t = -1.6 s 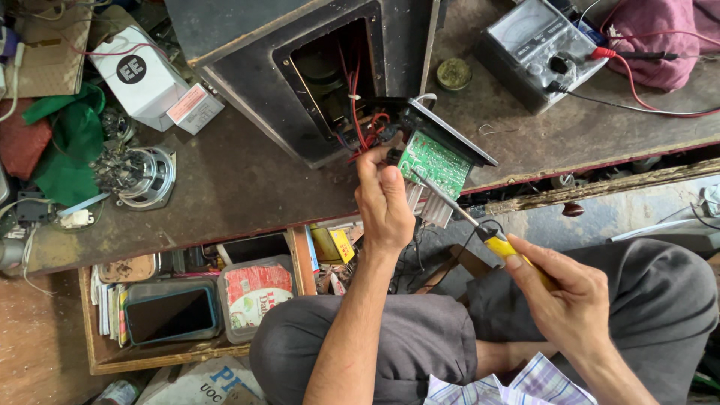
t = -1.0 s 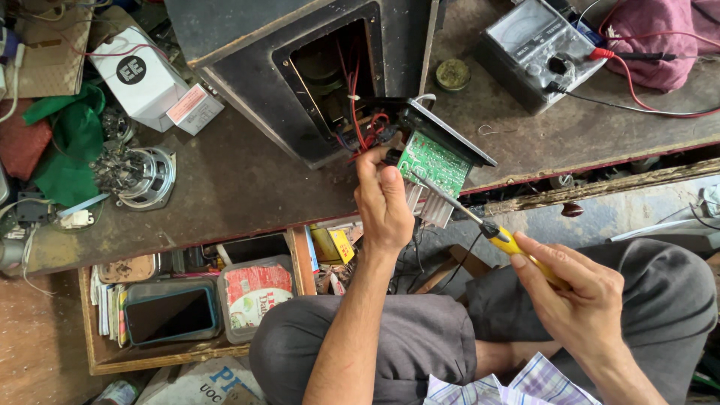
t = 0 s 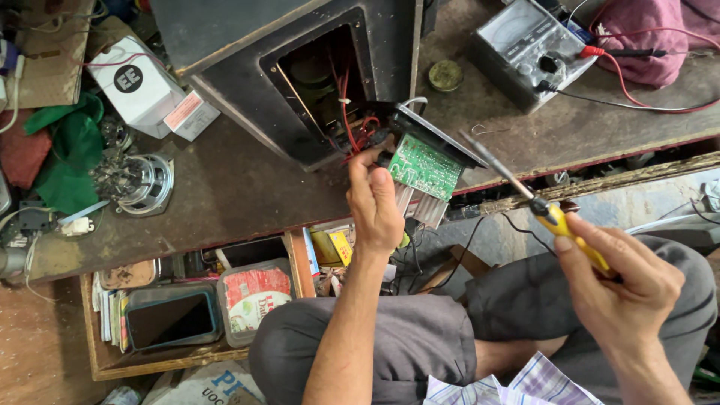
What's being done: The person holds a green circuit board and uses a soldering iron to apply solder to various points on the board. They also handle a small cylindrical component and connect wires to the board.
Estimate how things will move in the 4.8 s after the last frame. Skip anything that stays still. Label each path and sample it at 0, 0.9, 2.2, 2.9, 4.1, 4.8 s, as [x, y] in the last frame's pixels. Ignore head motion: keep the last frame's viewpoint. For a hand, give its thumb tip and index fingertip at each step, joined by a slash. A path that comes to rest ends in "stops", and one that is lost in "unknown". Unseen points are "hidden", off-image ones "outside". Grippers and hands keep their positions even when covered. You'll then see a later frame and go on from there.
green circuit board with black panel and heat sink: [428, 168] [424, 186] [417, 184] stops
yellow-handled soldering iron: [549, 216] [520, 106] [491, 233] [486, 234] [484, 238] [481, 240]
right hand: [566, 238]/[579, 215] [532, 119]/[533, 98] [510, 254]/[514, 230] [502, 252]/[503, 227] [503, 254]/[501, 232] [498, 256]/[501, 234]

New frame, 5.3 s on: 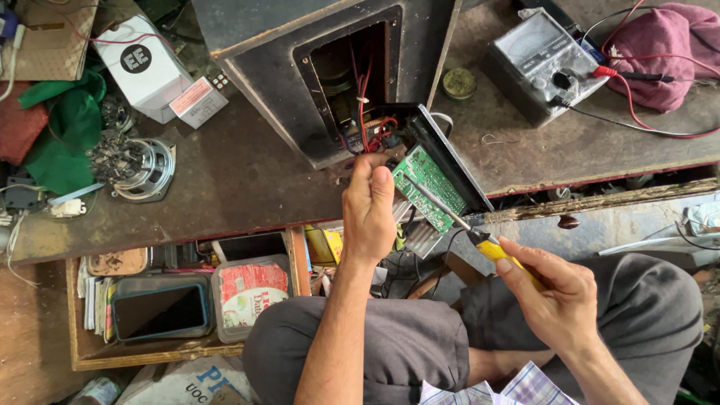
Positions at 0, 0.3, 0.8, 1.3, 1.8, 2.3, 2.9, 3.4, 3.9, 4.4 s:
yellow-handled soldering iron: [486, 246] [489, 245] [510, 238] [518, 229] [525, 217] [528, 209] stops
right hand: [503, 264]/[506, 241] [506, 263]/[508, 239] [530, 265]/[530, 238] [540, 250]/[537, 219] [553, 236]/[544, 207] [555, 226]/[546, 206] [552, 224]/[545, 206] [559, 222]/[555, 196] [559, 222]/[542, 196] [553, 218]/[548, 191]

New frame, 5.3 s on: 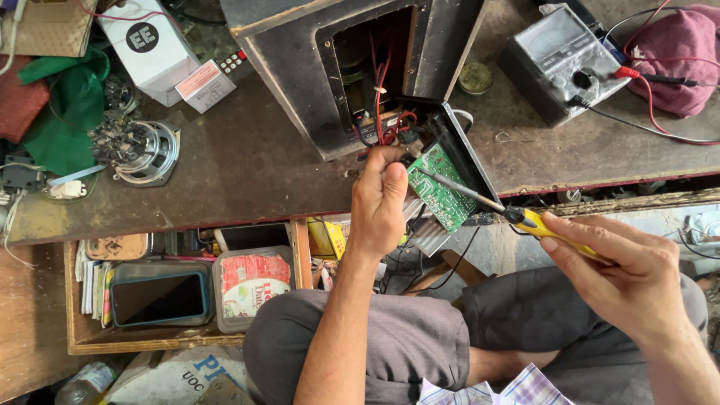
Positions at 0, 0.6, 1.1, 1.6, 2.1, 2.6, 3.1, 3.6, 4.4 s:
yellow-handled soldering iron: [528, 222] [529, 221] [501, 244] [513, 243] [518, 239] [526, 227] [552, 223] [525, 235] [482, 249]
right hand: [550, 244]/[549, 212] [549, 243]/[553, 212] [520, 267]/[520, 242] [527, 266]/[537, 246] [530, 268]/[537, 244] [545, 247]/[548, 231] [568, 251]/[577, 228] [543, 258]/[551, 232] [499, 269]/[498, 246]

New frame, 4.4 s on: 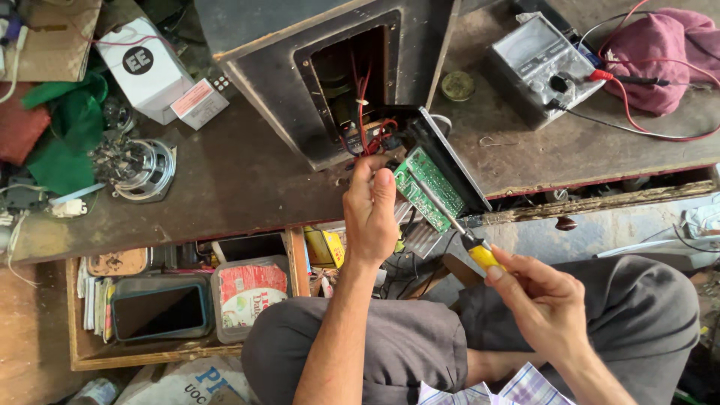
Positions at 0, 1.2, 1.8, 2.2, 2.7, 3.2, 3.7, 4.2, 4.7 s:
green circuit board with black panel and heat sink: [431, 187] [432, 184] [433, 184] [432, 184] [432, 184] [432, 184] [428, 185] [413, 181] [397, 191]
yellow-handled soldering iron: [479, 253] [478, 252] [478, 252] [481, 253] [482, 253] [478, 253] [578, 252] [586, 255] [496, 231]
left hand: [385, 171]/[394, 165] [384, 174]/[393, 168] [386, 173]/[393, 167] [385, 173]/[393, 168] [386, 175]/[393, 167] [385, 173]/[393, 169] [383, 173]/[390, 167] [364, 161]/[374, 163] [353, 170]/[362, 159]
right hand: [496, 273]/[495, 250] [493, 272]/[498, 247] [492, 272]/[498, 250] [495, 273]/[501, 249] [495, 272]/[500, 250] [493, 274]/[498, 250] [585, 275]/[594, 252] [565, 271]/[588, 254] [487, 223]/[509, 216]

